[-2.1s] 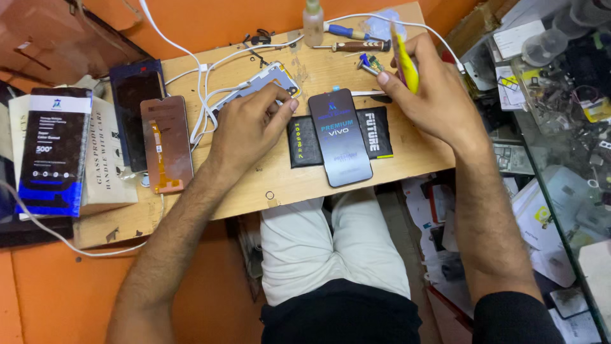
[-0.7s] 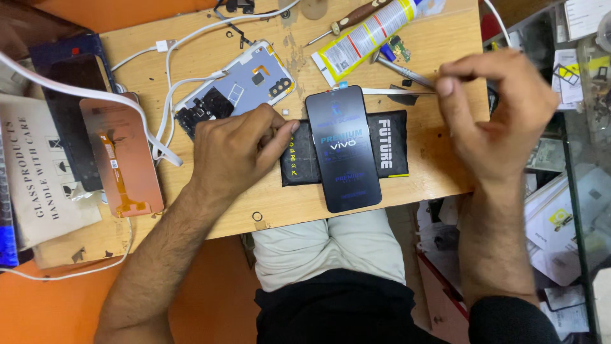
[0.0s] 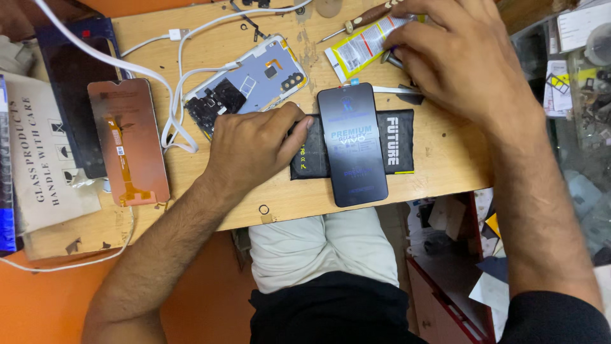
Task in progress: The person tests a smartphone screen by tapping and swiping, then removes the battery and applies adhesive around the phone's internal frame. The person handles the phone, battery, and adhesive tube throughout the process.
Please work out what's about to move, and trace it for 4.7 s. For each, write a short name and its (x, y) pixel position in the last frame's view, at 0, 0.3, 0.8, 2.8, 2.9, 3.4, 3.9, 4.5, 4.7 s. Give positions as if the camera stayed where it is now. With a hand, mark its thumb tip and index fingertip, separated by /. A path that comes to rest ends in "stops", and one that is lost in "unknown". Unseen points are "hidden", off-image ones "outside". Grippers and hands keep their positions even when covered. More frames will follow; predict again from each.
yellow adhesive tube with blue cap: (368, 44) (358, 21) (389, 13) stops
left hand: (310, 123)/(288, 125) (308, 126)/(285, 127) (306, 131)/(287, 127) (295, 120)/(284, 126) (294, 121)/(284, 127) (303, 123)/(292, 123) (307, 126)/(301, 118) stops
right hand: (405, 55)/(403, 48) (401, 40)/(396, 29) (411, 112)/(413, 104) (464, 99)/(445, 116) (464, 98)/(445, 115) (482, 90)/(462, 99) (429, 104)/(430, 109) (418, 115)/(424, 108) (418, 115)/(424, 107)

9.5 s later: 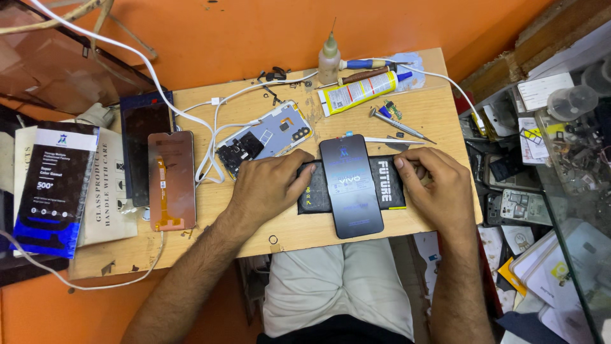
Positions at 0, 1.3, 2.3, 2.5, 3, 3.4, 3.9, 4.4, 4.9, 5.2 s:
right hand: (398, 162)/(404, 155) (399, 163)/(405, 157) (399, 164)/(405, 158) (399, 163)/(404, 157) (399, 163)/(404, 158) (398, 164)/(404, 159) (397, 166)/(404, 160) (397, 166)/(403, 161) (390, 195)/(385, 186) (375, 219)/(364, 211)

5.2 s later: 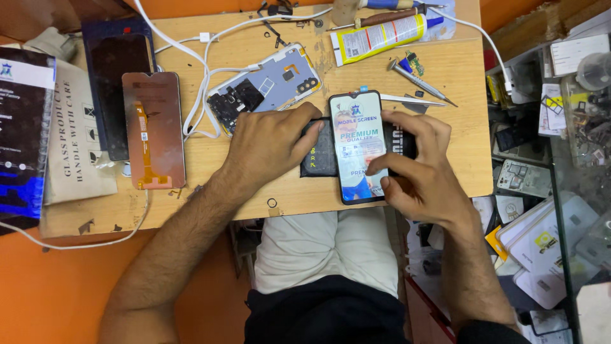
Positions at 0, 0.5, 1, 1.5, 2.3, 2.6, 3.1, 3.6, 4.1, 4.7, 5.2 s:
right hand: (385, 180)/(373, 170) (406, 134)/(395, 122) (400, 146)/(393, 137) (395, 149)/(391, 137) (362, 199)/(346, 181) (362, 200)/(347, 180) (363, 202)/(347, 180) (363, 202)/(347, 181) (346, 210)/(347, 181) (344, 216)/(358, 183) (342, 227)/(355, 194)

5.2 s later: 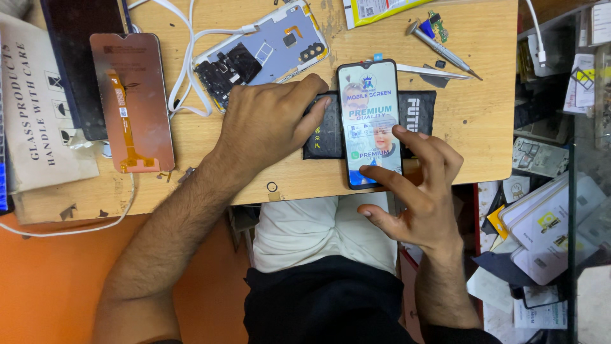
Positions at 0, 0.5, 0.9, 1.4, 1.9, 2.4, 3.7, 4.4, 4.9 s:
right hand: (353, 211)/(368, 173) (373, 202)/(388, 166) (389, 206)/(387, 162) (414, 193)/(389, 155) (421, 182)/(390, 148) (421, 183)/(390, 149) (414, 189)/(389, 150) stops

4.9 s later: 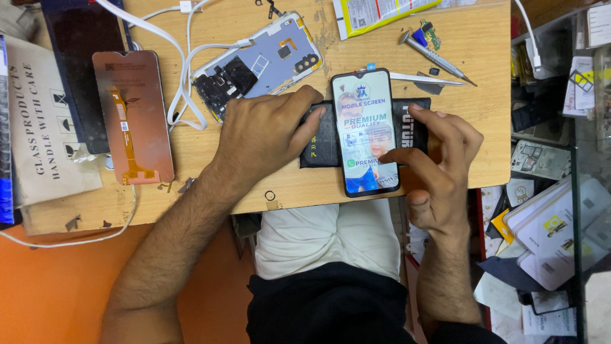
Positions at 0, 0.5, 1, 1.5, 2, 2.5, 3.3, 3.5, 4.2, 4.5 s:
right hand: (409, 197)/(386, 157) (409, 198)/(386, 157) (409, 197)/(386, 157) (424, 200)/(393, 156) (425, 196)/(407, 137) (397, 192)/(384, 155) (436, 186)/(398, 146) (395, 207)/(381, 153) (354, 227)/(355, 165) (355, 229)/(355, 165)

